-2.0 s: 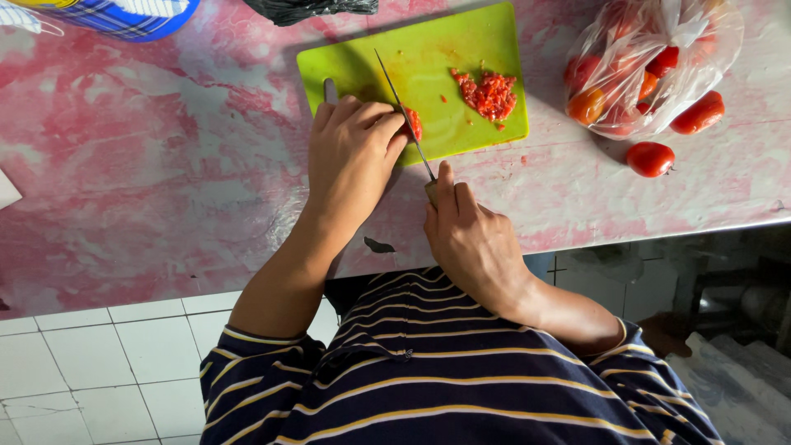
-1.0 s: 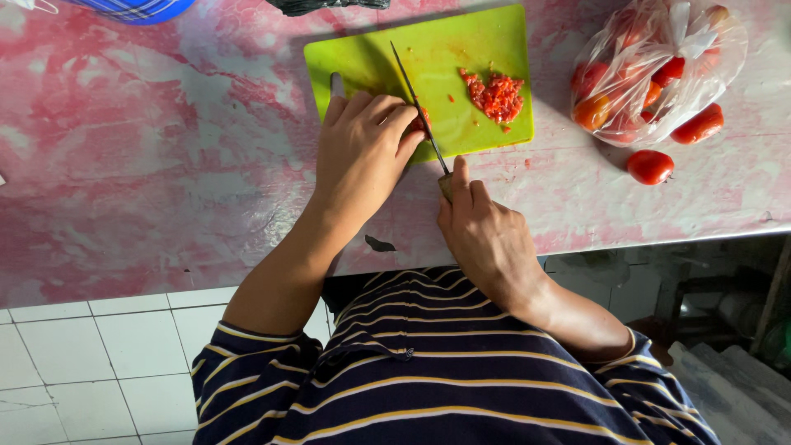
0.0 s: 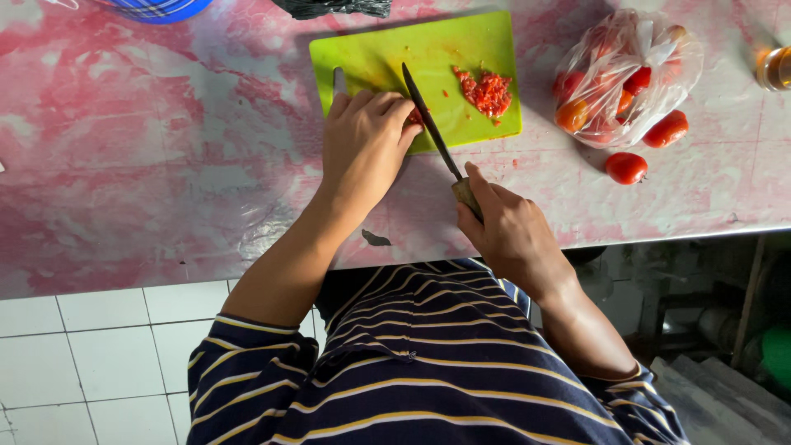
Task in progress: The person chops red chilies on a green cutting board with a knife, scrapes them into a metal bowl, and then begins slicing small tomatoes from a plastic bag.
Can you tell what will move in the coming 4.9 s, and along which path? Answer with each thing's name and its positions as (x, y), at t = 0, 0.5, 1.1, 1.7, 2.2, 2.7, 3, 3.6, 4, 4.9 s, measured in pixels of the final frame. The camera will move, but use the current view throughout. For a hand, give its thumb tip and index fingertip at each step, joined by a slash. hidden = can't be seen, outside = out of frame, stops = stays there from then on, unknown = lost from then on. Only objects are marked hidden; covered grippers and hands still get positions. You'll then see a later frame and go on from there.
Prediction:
kitchen knife with wooden handle: (455, 171) (443, 162) (436, 147) (460, 180) (441, 168) (433, 149) (439, 169) (466, 182) (464, 180) (458, 161)
red tomato piece: (417, 117) (418, 117) (424, 113) (421, 112) (424, 116) (426, 112) (426, 111) (426, 124) (427, 126) (432, 110)
left hand: (420, 129)/(414, 107) (410, 129)/(411, 112) (415, 127)/(414, 118) (410, 124)/(407, 111) (408, 118)/(408, 112) (410, 117)/(408, 111) (409, 115)/(405, 108) (402, 117)/(404, 99) (404, 115)/(401, 114) (416, 141)/(417, 137)
right hand: (459, 212)/(469, 166) (447, 205)/(459, 158) (440, 191)/(455, 150) (461, 220)/(471, 174) (444, 210)/(455, 165) (434, 191)/(449, 153) (441, 210)/(453, 169) (468, 223)/(476, 185) (463, 213)/(471, 178) (464, 202)/(472, 163)

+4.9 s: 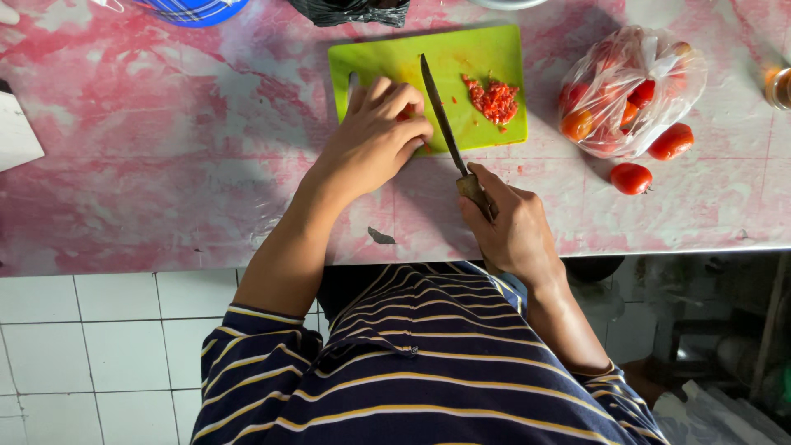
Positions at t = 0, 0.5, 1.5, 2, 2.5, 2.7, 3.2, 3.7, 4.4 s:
kitchen knife with wooden handle: (460, 164) (468, 167) (464, 153) (459, 157) (458, 147) (462, 156) (451, 150) (455, 152) (450, 160)
left hand: (420, 144)/(421, 140) (439, 104)/(437, 103) (423, 121)/(435, 121) (432, 126)/(438, 125) (435, 128)/(440, 125) (436, 128)/(439, 122) (437, 128)/(435, 121) (434, 125)/(432, 118) (431, 128)/(428, 121)
right hand: (464, 204)/(473, 166) (471, 199)/(481, 163) (460, 196)/(463, 154) (452, 199)/(458, 151) (450, 188)/(456, 138) (457, 200)/(464, 151) (445, 192)/(451, 143) (448, 193)/(454, 142) (441, 200)/(447, 149)

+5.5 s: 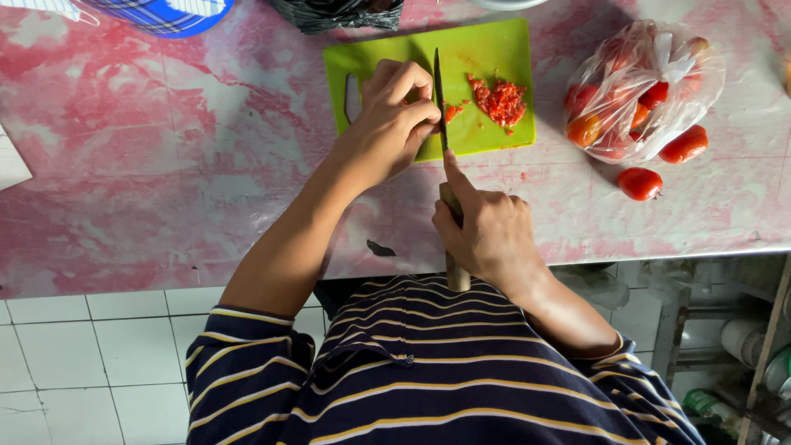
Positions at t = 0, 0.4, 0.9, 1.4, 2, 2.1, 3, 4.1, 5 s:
kitchen knife with wooden handle: (447, 166) (450, 161) (447, 145) (462, 163) (480, 168) (482, 166) (461, 157) (451, 158) (451, 147)
red tomato piece: (441, 119) (438, 124) (439, 124) (401, 115) (419, 123) (430, 126) (445, 124) (424, 125) (426, 124)
left hand: (434, 133)/(429, 127) (430, 132)/(422, 126) (429, 131)/(428, 124) (414, 111)/(418, 102) (416, 109)/(414, 105) (429, 113)/(424, 113) (437, 132)/(441, 128) (434, 135)/(435, 127) (436, 134)/(431, 124)
right hand: (440, 208)/(448, 153) (443, 203)/(451, 146) (438, 188)/(451, 131) (456, 205)/(468, 150) (476, 211)/(488, 157) (478, 210)/(488, 155) (454, 200)/(461, 148) (441, 200)/(450, 147) (444, 190)/(454, 135)

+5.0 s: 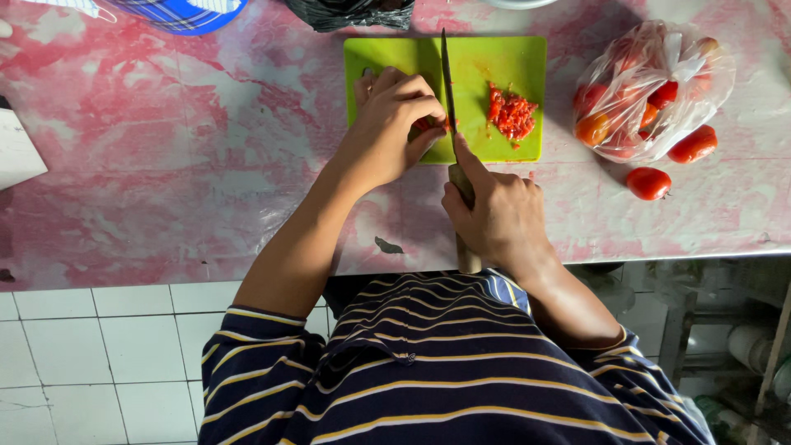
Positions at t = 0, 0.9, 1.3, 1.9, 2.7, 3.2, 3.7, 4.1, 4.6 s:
kitchen knife with wooden handle: (456, 147) (452, 149) (449, 153) (458, 152) (482, 167) (492, 172) (485, 173) stops
red tomato piece: (431, 124) (433, 122) (433, 123) (428, 124) (423, 128) (419, 121) (436, 132) (434, 131) (451, 126)
left hand: (442, 134)/(437, 124) (432, 133)/(431, 128) (431, 132)/(430, 127) (437, 135)/(432, 113) (424, 134)/(422, 129) (408, 128)/(415, 117) (429, 137)/(428, 133) (423, 133)/(432, 118) (441, 128)/(446, 119)
right hand: (449, 190)/(459, 135) (446, 192)/(455, 138) (439, 196)/(451, 140) (449, 200)/(463, 140) (477, 213)/(491, 158) (487, 217)/(501, 162) (483, 220)/(496, 165) (483, 221)/(494, 165) (477, 219)/(489, 160)

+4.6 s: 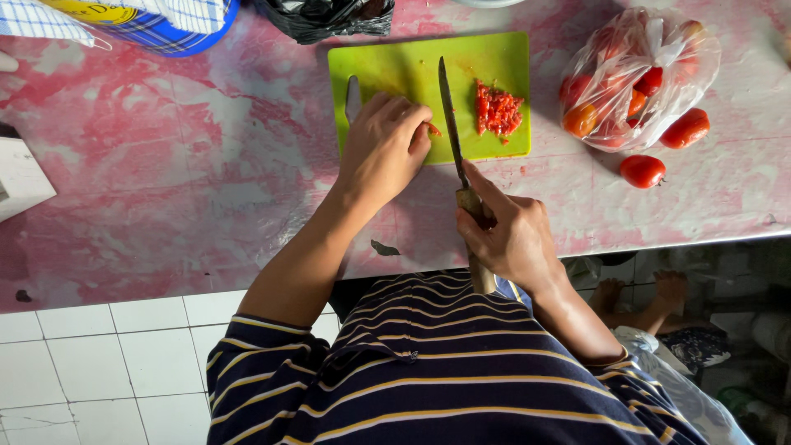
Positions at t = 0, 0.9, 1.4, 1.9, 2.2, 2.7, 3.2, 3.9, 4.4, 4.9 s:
kitchen knife with wooden handle: (461, 172) (450, 169) (451, 166) (443, 162) (445, 157) (436, 163) (435, 163) (441, 164) (461, 159) (455, 159)
red tomato piece: (430, 127) (428, 128) (428, 128) (420, 130) (424, 131) (421, 133) (420, 134) (395, 118) (424, 120) (420, 127)
left hand: (421, 129)/(424, 121) (418, 135)/(424, 130) (418, 136)/(421, 131) (415, 139)/(417, 136) (418, 141)/(416, 131) (416, 141)/(413, 135) (417, 141)/(412, 136) (399, 118)/(396, 96) (415, 124)/(418, 118) (405, 137)/(419, 126)
right hand: (460, 216)/(467, 158) (452, 212)/(456, 159) (448, 206)/(453, 154) (440, 204)/(444, 154) (442, 203)/(446, 152) (436, 204)/(438, 154) (437, 205)/(439, 154) (440, 204)/(446, 153) (459, 204)/(468, 148) (454, 204)/(463, 149)

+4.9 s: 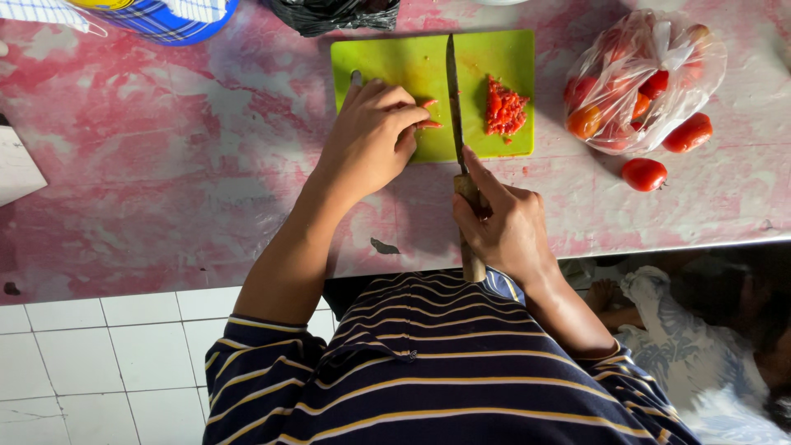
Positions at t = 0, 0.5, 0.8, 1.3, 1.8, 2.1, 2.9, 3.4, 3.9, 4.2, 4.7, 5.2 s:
kitchen knife with wooden handle: (461, 155) (447, 153) (453, 147) (440, 158) (443, 158) (446, 154) (440, 149) (431, 153) (425, 149) (431, 147) (424, 153) (420, 155)
red tomato piece: (426, 122) (428, 124) (431, 123) (426, 120) (425, 124) (425, 121) (421, 123) (418, 123) (414, 123) (415, 122) (412, 125) (409, 121)
left hand: (411, 132)/(425, 121) (420, 127)/(423, 122) (425, 129)/(426, 122) (423, 128)/(425, 122) (417, 126)/(417, 121) (417, 126)/(418, 120) (413, 128)/(412, 120) (409, 126)/(408, 122) (407, 122)/(404, 123) stops
right hand: (458, 201)/(469, 145) (446, 197)/(450, 146) (450, 195)/(458, 142) (439, 200)/(442, 150) (441, 199)/(444, 149) (443, 200)/(448, 148) (438, 196)/(443, 144) (429, 196)/(434, 142) (424, 190)/(428, 139) (429, 190)/(433, 138) (423, 195)/(427, 143) (418, 199)/(420, 148)

